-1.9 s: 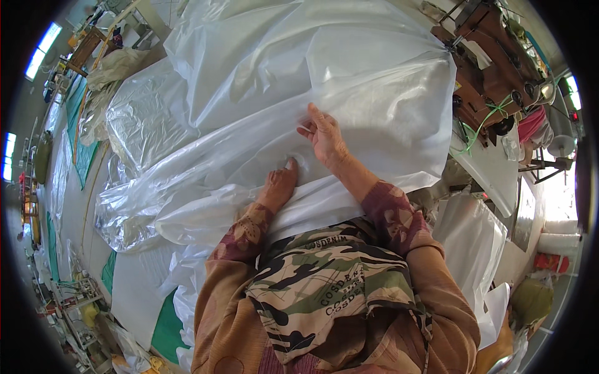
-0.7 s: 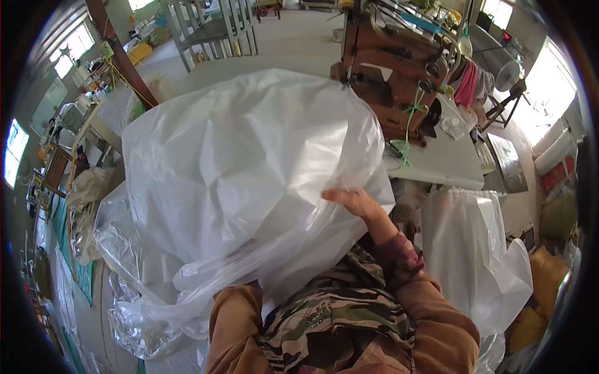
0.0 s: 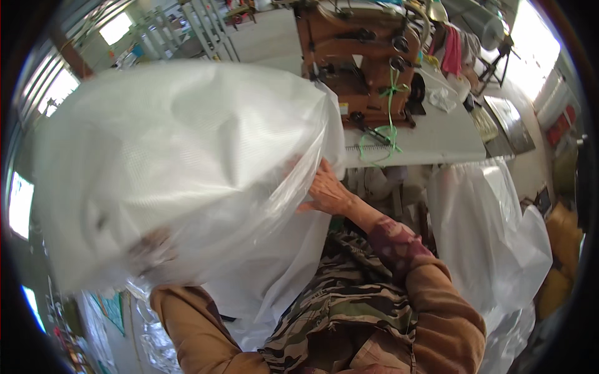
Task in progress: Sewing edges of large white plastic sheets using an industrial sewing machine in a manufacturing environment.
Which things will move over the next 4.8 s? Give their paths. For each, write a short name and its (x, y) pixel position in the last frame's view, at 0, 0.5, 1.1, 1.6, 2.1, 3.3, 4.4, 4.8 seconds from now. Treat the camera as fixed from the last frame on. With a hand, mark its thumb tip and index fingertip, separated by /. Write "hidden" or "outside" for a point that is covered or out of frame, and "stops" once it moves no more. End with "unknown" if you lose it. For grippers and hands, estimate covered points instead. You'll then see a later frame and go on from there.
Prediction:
large white plastic sheet with clear liner: (197, 173) (184, 179) (221, 194) (229, 198) (225, 202) (237, 200) (237, 205) (248, 197)
left hand: (182, 254)/(173, 245) (224, 248)/(216, 238) (271, 241)/(266, 228) (340, 291)/(344, 268) (295, 224)/(286, 220) (294, 224)/(263, 206) (264, 321)/(262, 322) (297, 265)/(281, 245)
right hand: (298, 212)/(291, 177) (258, 199)/(248, 181) (330, 178)/(346, 169) (325, 226)/(325, 235) (321, 224)/(311, 206) (344, 230)/(347, 223) (292, 240)/(275, 217) (294, 239)/(289, 214)

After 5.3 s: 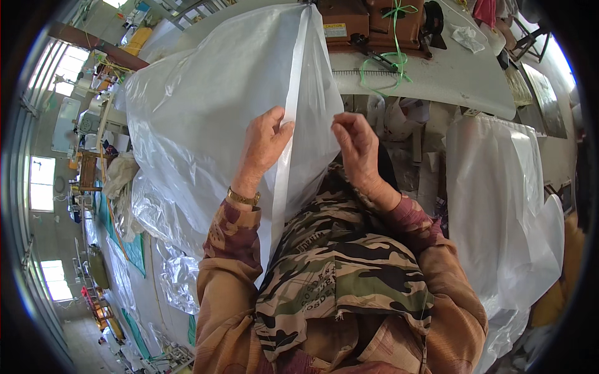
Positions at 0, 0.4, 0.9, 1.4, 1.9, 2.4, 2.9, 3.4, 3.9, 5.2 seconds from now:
large white plastic sheet with clear liner: (229, 131) (230, 129) (225, 125) (223, 122) (226, 109) (224, 110) (217, 112) (213, 111) (210, 115) (202, 116)
left hand: (291, 123)/(279, 125) (311, 124)/(300, 126) (304, 125)/(299, 126) (294, 127)/(299, 130) (294, 107)/(293, 117) (290, 108)/(284, 110) (299, 111)/(294, 113) (304, 111)/(297, 115) (295, 110)/(292, 114) (285, 126)/(285, 121)
right hand: (333, 128)/(337, 116) (324, 142)/(329, 133) (306, 138)/(315, 133) (299, 141)/(299, 133) (293, 153)/(290, 142) (309, 88)/(314, 84) (309, 49)/(312, 40) (318, 127)/(325, 125) (302, 146)/(303, 138) (310, 32)/(304, 25)

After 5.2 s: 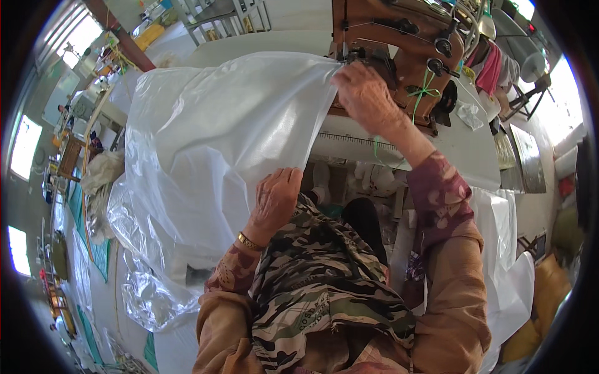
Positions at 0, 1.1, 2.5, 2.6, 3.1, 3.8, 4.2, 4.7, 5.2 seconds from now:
large white plastic sheet with clear liner: (215, 154) (214, 169) (219, 169) (219, 169) (220, 169) (224, 175) (225, 174) (222, 167) (220, 164)
left hand: (295, 182)/(296, 178) (302, 181)/(300, 178) (306, 165)/(300, 156) (302, 161)/(298, 155) (289, 169)/(293, 147) (324, 176)/(327, 159) stops
right hand: (339, 95)/(335, 86) (340, 94)/(337, 93) (345, 87)/(338, 81) (345, 84)/(337, 79) (346, 79)/(337, 76) (342, 86)/(340, 75) (345, 88)/(346, 73) (337, 63)/(340, 42) outside

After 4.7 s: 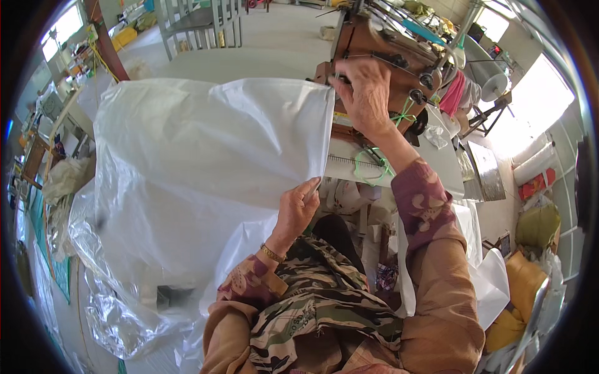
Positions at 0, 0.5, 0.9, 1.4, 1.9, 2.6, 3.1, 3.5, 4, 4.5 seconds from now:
large white plastic sheet with clear liner: (206, 182) (205, 179) (207, 168) (234, 139) (227, 154) (203, 162) (205, 167) (203, 164) (206, 160) (206, 160)
left hand: (316, 194)/(317, 178) (313, 193)/(313, 179) (316, 193)/(323, 178) (318, 131)/(323, 118) (275, 143)/(271, 118) (236, 139)/(231, 122) unknown
right hand: (331, 87)/(336, 68) outside (318, 136)/(326, 145) (326, 132)/(326, 143) (327, 128)/(327, 139) (263, 237)/(264, 240) (257, 228)/(256, 222) (276, 190)/(273, 189) (253, 223)/(246, 225) (254, 222)/(251, 212)

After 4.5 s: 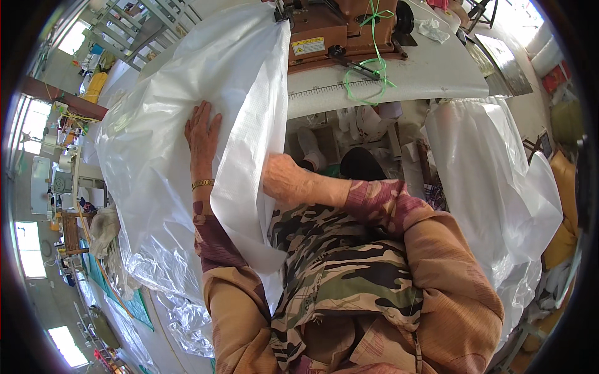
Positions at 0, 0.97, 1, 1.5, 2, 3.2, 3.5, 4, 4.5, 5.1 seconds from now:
large white plastic sheet with clear liner: (197, 150) (201, 155) (202, 157) (235, 162) (236, 162) (239, 171) (234, 178) (239, 182) (244, 173) (243, 179)
left hand: (218, 115)/(206, 103) (219, 114)/(207, 102) (219, 115)/(207, 102) (218, 115)/(208, 104) (322, 194)/(305, 176) (307, 206)/(301, 204) (306, 205)/(299, 208) (307, 210)/(305, 208) (308, 198)/(304, 204) (297, 203)/(292, 207)
right hand: (264, 187)/(260, 178) (291, 224)/(292, 220) (297, 229)/(297, 223) (356, 207)/(356, 199) (300, 191)/(302, 195) (316, 223)/(317, 228) (319, 231)/(329, 226) (319, 250)/(326, 244) (319, 252)/(323, 245) (316, 181)/(321, 174)

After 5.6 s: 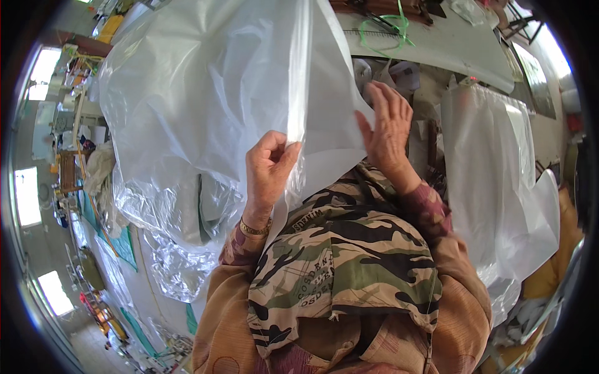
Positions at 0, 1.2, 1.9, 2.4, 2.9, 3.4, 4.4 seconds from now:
large white plastic sheet with clear liner: (225, 112) (190, 86) (210, 114) (218, 127) (210, 128) (205, 131) (205, 101)
left hand: (295, 143)/(286, 152) (225, 139)/(222, 138) (294, 136)/(292, 136) (294, 143)/(292, 129) (295, 129)/(286, 123) (282, 140)/(277, 121) (313, 132)/(316, 119)
right hand: (365, 111)/(371, 91) (230, 133)/(229, 117) (310, 116)/(313, 110) (293, 89)/(293, 86) (298, 101)/(294, 95) (290, 94)/(285, 88) (305, 13)/outside

